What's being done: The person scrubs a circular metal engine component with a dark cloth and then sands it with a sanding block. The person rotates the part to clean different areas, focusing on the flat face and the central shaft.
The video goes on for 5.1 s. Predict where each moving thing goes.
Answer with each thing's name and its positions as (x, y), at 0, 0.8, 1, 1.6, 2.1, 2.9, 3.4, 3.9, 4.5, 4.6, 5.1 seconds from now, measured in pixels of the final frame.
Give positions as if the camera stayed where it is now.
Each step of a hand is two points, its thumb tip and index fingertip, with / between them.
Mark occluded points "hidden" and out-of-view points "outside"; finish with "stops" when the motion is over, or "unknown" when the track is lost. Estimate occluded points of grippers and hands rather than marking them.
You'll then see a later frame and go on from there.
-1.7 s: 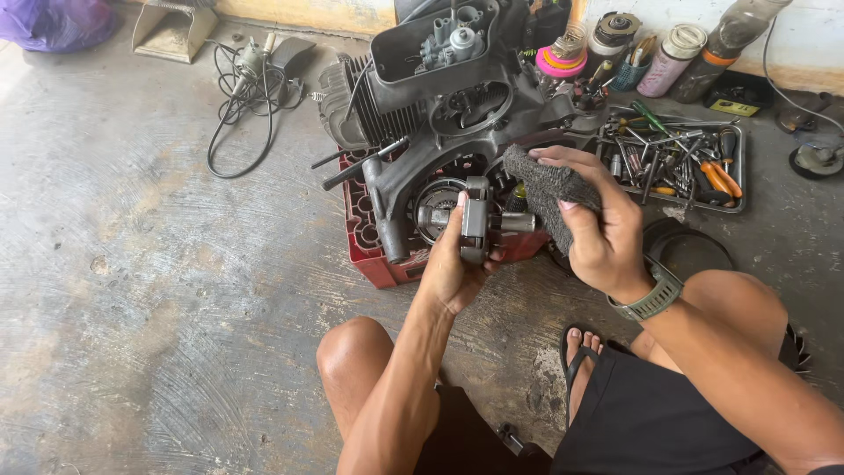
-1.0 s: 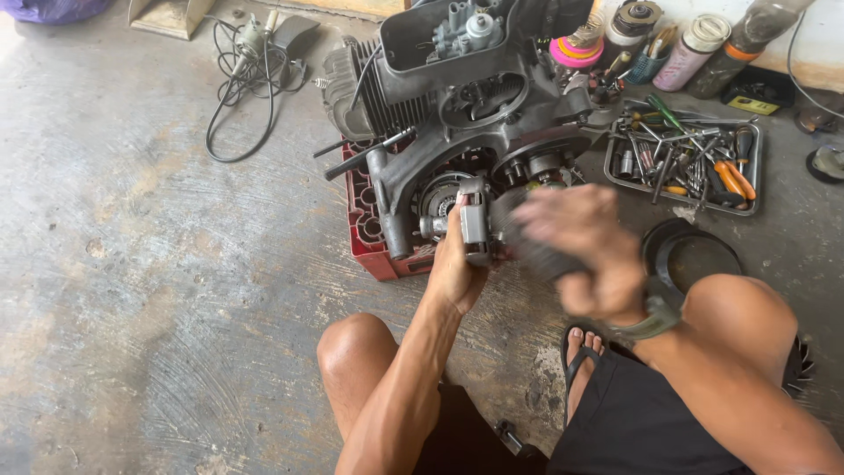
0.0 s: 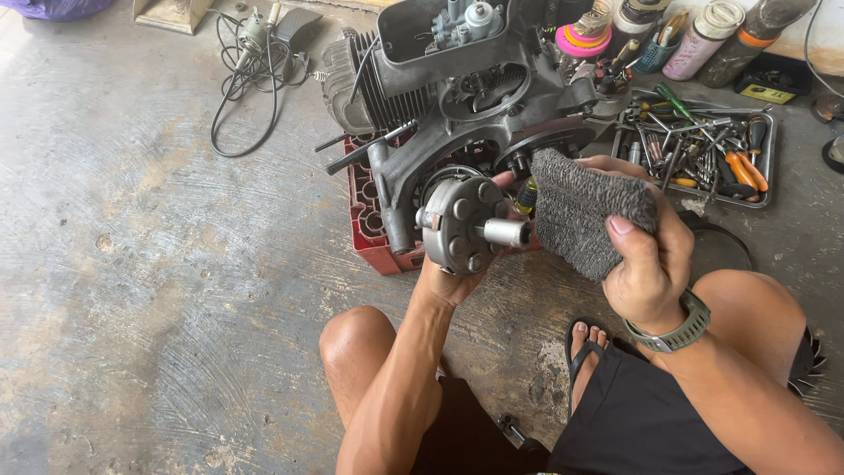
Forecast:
round metal clutch assembly with shaft: (462, 226) (471, 257) (491, 257) (501, 265) (481, 236) (393, 214) (415, 211) (458, 234) (481, 239) (484, 236) (489, 244)
dark grey cloth: (587, 211) (504, 227) (541, 226) (576, 222) (526, 219) (450, 163) (455, 187) stops
rolled maroon sandpaper: (546, 129) (546, 129) (546, 129) (546, 129) (546, 129) (546, 129) (531, 120) (517, 112) (511, 163) (514, 166) (505, 158)
left hand: (472, 207)/(508, 176) (493, 238)/(516, 201) (500, 232)/(540, 215) (482, 214)/(553, 225) (462, 203)/(508, 228) (337, 196)/(398, 188) (371, 190)/(409, 189) (403, 207)/(461, 185) (439, 219)/(483, 196) (443, 214)/(499, 193) (444, 213)/(514, 197)
right hand: (618, 224)/(598, 183) (508, 274)/(483, 227) (590, 255)/(552, 227) (605, 243)/(587, 209) (518, 242)/(523, 206) (466, 179)/(451, 168) (496, 149)/(497, 135) (523, 122)/(519, 115) (540, 157)/(518, 135) (533, 171)/(517, 143) (542, 165)/(530, 139)

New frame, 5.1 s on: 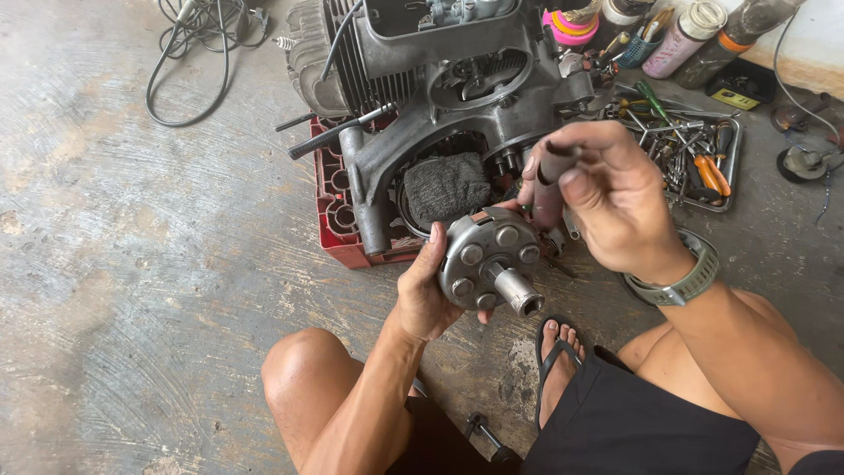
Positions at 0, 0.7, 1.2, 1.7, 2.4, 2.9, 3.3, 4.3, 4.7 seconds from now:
rolled maroon sandpaper: (550, 183) (530, 204) (483, 229) (504, 215) (529, 220) (504, 227) (505, 238) stops
left hand: (441, 225)/(516, 206) (436, 221)/(504, 202) (444, 218)/(501, 202) (445, 226)/(499, 207) (444, 230)/(500, 209) (456, 231)/(494, 207) (447, 234)/(487, 205) (456, 241)/(497, 219) (456, 241)/(498, 218)
right hand: (566, 179)/(554, 146) (531, 210)/(521, 183) (521, 206)/(510, 209) (543, 219)/(528, 222) (542, 213)/(522, 201) (516, 240)/(515, 215) (543, 274)/(528, 231) (545, 262)/(527, 239) (540, 272)/(527, 246)

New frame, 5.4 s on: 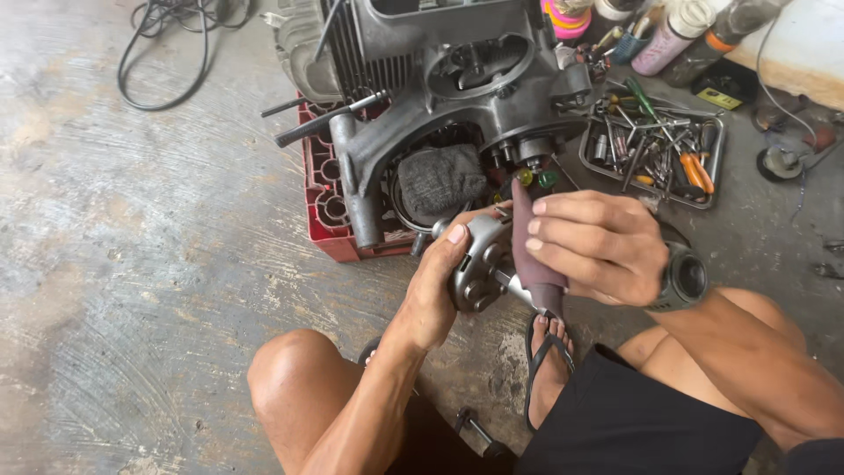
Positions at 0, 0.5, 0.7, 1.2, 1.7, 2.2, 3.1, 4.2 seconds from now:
round metal clutch assembly with shaft: (483, 263) (487, 263) (499, 273) (503, 281) (498, 277) stops
rolled maroon sandpaper: (534, 248) (598, 188) (605, 183) (583, 201) (536, 225) (519, 242) (552, 243) (546, 250)
left hand: (466, 231)/(505, 214) (448, 229)/(511, 209) (460, 244)/(531, 220) (461, 254)/(537, 232) (455, 238)/(518, 226) (458, 229)/(521, 253) (478, 246)/(527, 215) (482, 255)/(524, 228)
right hand: (549, 284)/(533, 252) (572, 189)/(588, 170) (592, 208)/(595, 166) (582, 234)/(572, 181) (556, 234)/(540, 214) (548, 204)/(526, 212) (576, 227)/(545, 234) (575, 250)/(553, 239)

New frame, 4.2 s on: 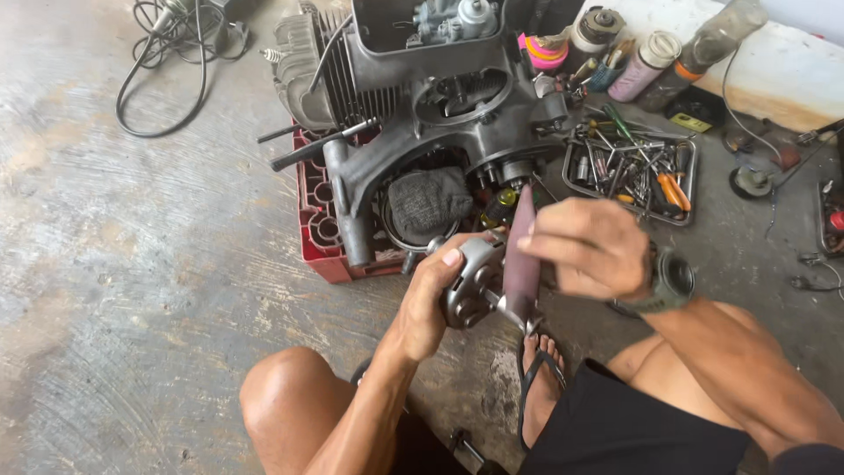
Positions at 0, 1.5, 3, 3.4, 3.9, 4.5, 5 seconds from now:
round metal clutch assembly with shaft: (473, 281) (470, 280) (480, 289) (477, 295) (476, 280) (460, 263) (458, 263)
rolled maroon sandpaper: (522, 257) (513, 251) (531, 210) (528, 216) (542, 198) (521, 223) (512, 220)
left hand: (461, 261)/(501, 237) (453, 254)/(495, 230) (436, 248)/(509, 241) (435, 255)/(492, 257) (431, 242)/(512, 235) (408, 232)/(483, 228) (393, 219)/(475, 224)
right hand: (549, 257)/(528, 247) (538, 245)/(512, 239) (545, 246)/(538, 214) (548, 249)/(536, 221) (552, 226)/(544, 194) (529, 243)/(528, 227) (524, 238)/(524, 239)

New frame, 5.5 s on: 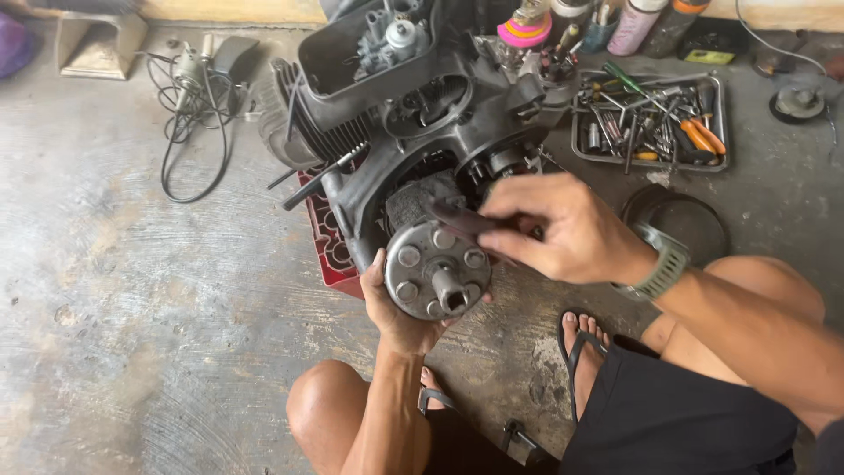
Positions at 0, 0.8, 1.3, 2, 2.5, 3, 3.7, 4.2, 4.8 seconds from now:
round metal clutch assembly with shaft: (437, 270) (443, 271) (438, 273) (428, 258) (429, 264) (424, 271) (422, 266) stops
rolled maroon sandpaper: (468, 220) (476, 212) (469, 231) (474, 218) (478, 225) (480, 227) (481, 254) stops
left hand: (367, 243)/(440, 236) (380, 234)/(456, 228) (370, 235)/(455, 215) (349, 231)/(440, 215) (354, 236)/(428, 214) (345, 253)/(429, 227) (355, 265)/(413, 237) (339, 258)/(412, 224) (343, 261)/(401, 226)
right hand: (483, 238)/(479, 240) (489, 225)/(480, 220) (485, 244)/(476, 235) (489, 227)/(486, 224) (484, 242)/(497, 242) (480, 239)/(483, 248) (479, 260)/(493, 273) (476, 263)/(483, 271) (470, 272)/(478, 279)

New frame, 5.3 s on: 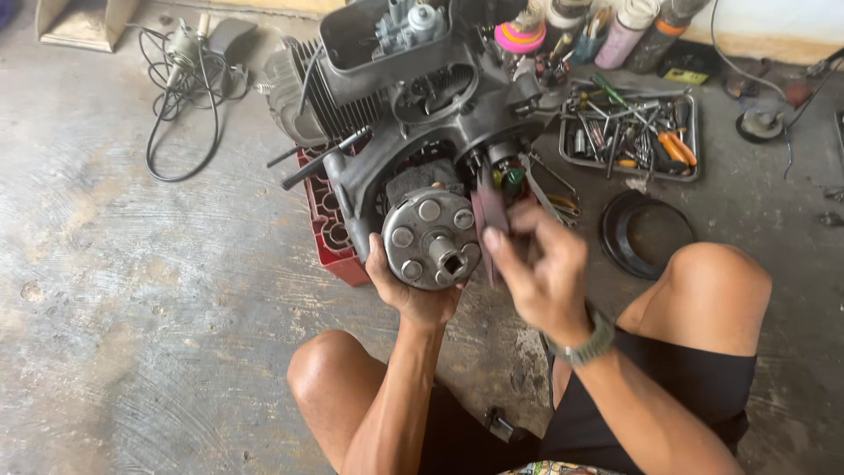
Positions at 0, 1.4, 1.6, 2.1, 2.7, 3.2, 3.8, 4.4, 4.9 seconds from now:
round metal clutch assembly with shaft: (433, 239) (438, 242) (444, 241) (452, 235) (445, 230) (436, 221) (444, 230) (442, 229) (449, 231)
rolled maroon sandpaper: (491, 224) (513, 183) (498, 205) (504, 197) (560, 224) (510, 235) (519, 232) (512, 234) (510, 235)
left hand: (361, 231)/(422, 205) (368, 220)/(440, 202) (380, 220)/(453, 211) (387, 214)/(458, 206) (382, 224)/(446, 198) (364, 218)/(450, 200) (381, 226)/(440, 202) (385, 225)/(433, 201) (391, 231)/(437, 204)
right hand: (481, 235)/(489, 240) (520, 198)/(523, 197) (506, 217)/(513, 209) (516, 209)/(510, 203) (585, 224)/(561, 206) (516, 249)/(510, 227) (525, 237)/(500, 241) (498, 240)/(490, 241) (500, 247)/(492, 252)

